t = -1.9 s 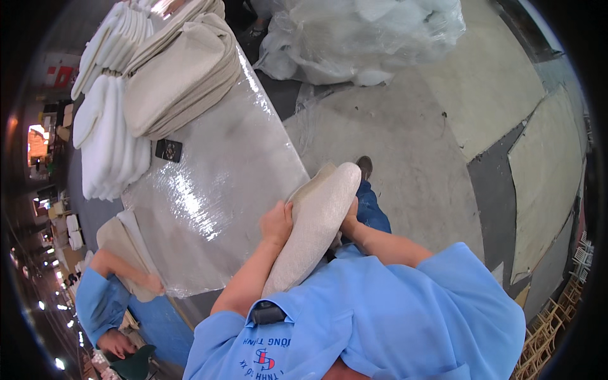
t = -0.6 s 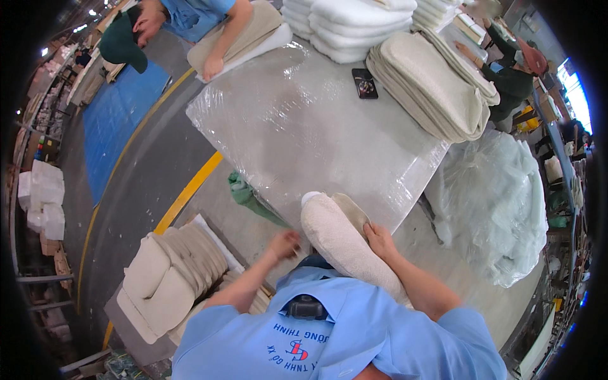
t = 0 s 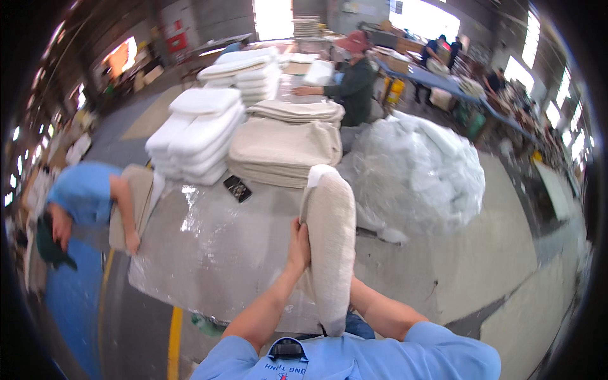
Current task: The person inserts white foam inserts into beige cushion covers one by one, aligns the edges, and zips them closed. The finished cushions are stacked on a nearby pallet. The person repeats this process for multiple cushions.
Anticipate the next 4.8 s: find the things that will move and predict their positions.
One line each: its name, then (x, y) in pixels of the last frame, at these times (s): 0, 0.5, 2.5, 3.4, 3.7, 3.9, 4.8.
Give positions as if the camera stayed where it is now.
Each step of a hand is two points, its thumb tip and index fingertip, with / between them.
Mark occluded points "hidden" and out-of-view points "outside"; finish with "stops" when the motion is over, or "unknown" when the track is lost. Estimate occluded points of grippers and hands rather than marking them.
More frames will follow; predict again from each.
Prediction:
beige cushion with white foam insert: (330, 247) (307, 310) (336, 301) (324, 306) (317, 310) (314, 317) (327, 327)
left hand: (306, 226)/(306, 218) (312, 291)/(310, 291) (363, 284)/(356, 289) (352, 290)/(348, 292) (346, 287)/(342, 291) (339, 291)/(335, 295) (359, 300)/(352, 304)
right hand: (331, 246)/(324, 243) (313, 308)/(311, 307) (360, 291)/(357, 293) (359, 294)/(348, 293) (352, 288)/(342, 293) (345, 288)/(339, 296) (349, 307)/(345, 307)

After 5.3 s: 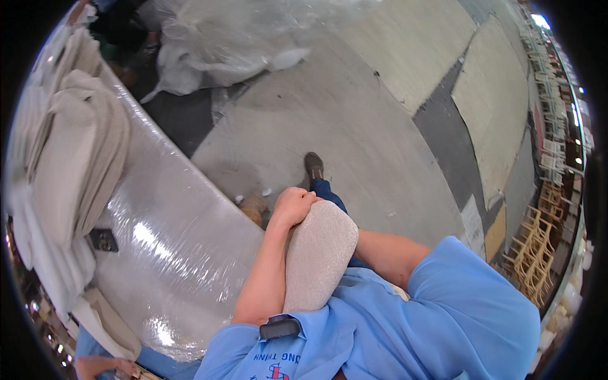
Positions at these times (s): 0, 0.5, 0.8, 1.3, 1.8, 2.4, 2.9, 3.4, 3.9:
beige cushion with white foam insert: (318, 256) (285, 280) (287, 281) (294, 287) (288, 286) (276, 288) (200, 244) (259, 232) (254, 239)
left hand: (314, 193)/(307, 204) (252, 271)/(250, 275) (242, 259)/(245, 263) (237, 260)/(241, 263) (235, 283)/(239, 288) (287, 320)/(276, 312) (176, 278)/(161, 267) (250, 240)/(249, 233) (240, 223)/(246, 222)
right hand: (315, 196)/(305, 204) (288, 207)/(287, 216) (263, 240)/(272, 220) (244, 234)/(255, 226) (241, 234)/(249, 226) (252, 277)/(249, 257) (211, 253)/(206, 259) (273, 224)/(265, 222) (272, 199)/(271, 199)

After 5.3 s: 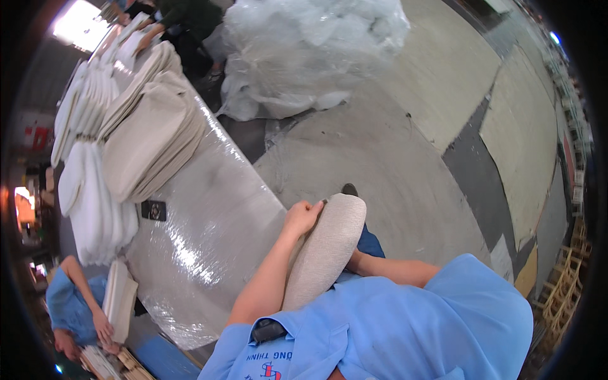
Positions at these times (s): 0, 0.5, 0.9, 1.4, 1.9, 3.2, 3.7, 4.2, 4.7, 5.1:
beige cushion with white foam insert: (325, 252) (323, 251) (323, 253) (301, 247) (320, 244) (326, 257) (319, 258) (324, 266) (325, 261) (317, 270)
left hand: (317, 202)/(310, 214) (322, 197)/(315, 205) (325, 196)/(318, 202) (288, 234)/(289, 236) (286, 233)/(286, 241) (276, 283)/(282, 290) (268, 291)/(266, 292) (308, 312)/(312, 315) (284, 310)/(296, 309) (314, 314)/(309, 320)
right hand: (323, 240)/(317, 233) (325, 232)/(317, 231) (321, 231)/(312, 234) (330, 196)/(319, 206) (321, 216)/(307, 220) (300, 199)/(305, 192) (297, 193)/(296, 178) (326, 213)/(340, 187) (299, 204)/(315, 193) (333, 226)/(330, 194)

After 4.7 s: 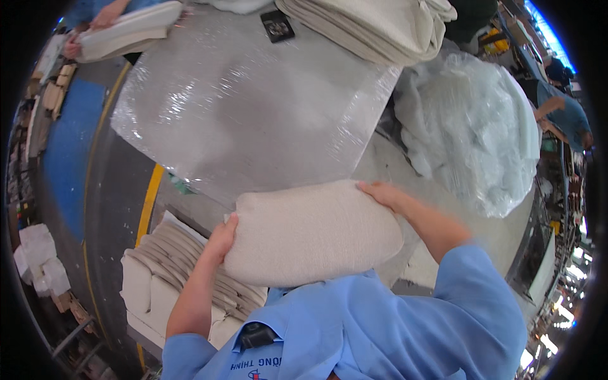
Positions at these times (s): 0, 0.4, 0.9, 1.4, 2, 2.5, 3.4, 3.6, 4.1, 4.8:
beige cushion with white foam insert: (312, 233) (309, 234) (310, 232) (330, 140) (295, 153) (307, 154) (321, 147) (318, 145) (314, 139) (313, 121)
left hand: (236, 216)/(235, 224) (258, 253)/(238, 247) (242, 216)/(236, 226) (226, 47)/(249, 53) (257, 44)/(297, 47) (321, 89)/(315, 69) (305, 53)/(307, 67) (306, 58)/(303, 71) (307, 56)/(303, 59) (295, 66)/(312, 82)
right hand: (358, 186)/(365, 193) (369, 233)/(381, 211) (359, 195)/(365, 201) (371, 216)/(384, 197) (314, 166)/(309, 176) (315, 46)/(309, 53) (331, 51)/(328, 54) (326, 63)/(325, 63) (311, 60)/(302, 52) (335, 70)/(327, 78)

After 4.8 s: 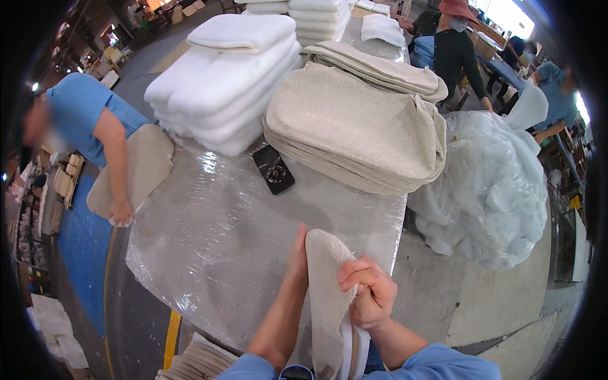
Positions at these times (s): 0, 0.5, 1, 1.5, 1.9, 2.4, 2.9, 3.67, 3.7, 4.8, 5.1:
beige cushion with white foam insert: (334, 306) (331, 306) (325, 306) (314, 296) (314, 277) (319, 310) (306, 316) (297, 306) (296, 304) (288, 293) (287, 291)
left hand: (301, 225)/(323, 238) (294, 225)/(309, 241) (252, 212)/(279, 203) (300, 267)/(320, 279) (279, 214)/(302, 238) (283, 226)/(306, 243) (291, 272)/(268, 223) (262, 242)/(260, 226) (262, 242)/(260, 226) (236, 191)/(250, 172) (252, 177)/(268, 162)
right hand: (351, 284)/(343, 284) (328, 278)/(321, 280) (310, 261)/(307, 259) (331, 282)/(323, 282) (335, 298)/(323, 303) (318, 283)/(313, 286) (291, 241)/(287, 229) (273, 231)/(270, 227) (272, 230)/(270, 226) (260, 154)/(245, 159) (277, 174)/(264, 156)

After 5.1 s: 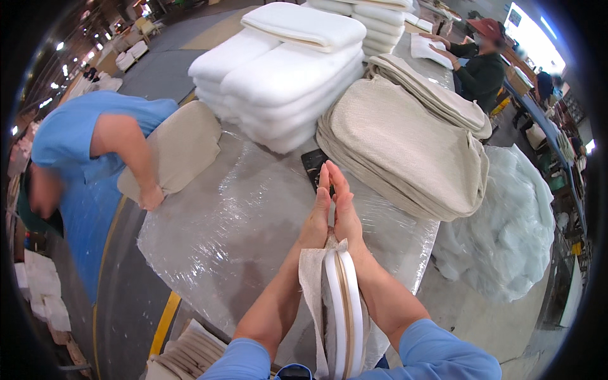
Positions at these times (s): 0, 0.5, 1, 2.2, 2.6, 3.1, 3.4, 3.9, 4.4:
beige cushion with white foam insert: (335, 306) (339, 306) (348, 319) (350, 313) (348, 305) (351, 312) (319, 311) (301, 357) (347, 335)
left hand: (316, 185)/(325, 169) (293, 221)/(314, 207) (332, 236)/(327, 224) (326, 254)/(326, 249) (331, 213)/(348, 223) (338, 218)/(355, 221) (265, 230)/(282, 226) (201, 339)/(213, 332) outside/(303, 361)
right hand: (353, 190)/(328, 165) (352, 218)/(330, 187) (342, 230)/(336, 225) (337, 248)/(328, 241) (340, 259)/(338, 258) (350, 260)/(345, 257) (370, 324)/(365, 299) (394, 324)/(376, 325) (441, 228)/(413, 216)

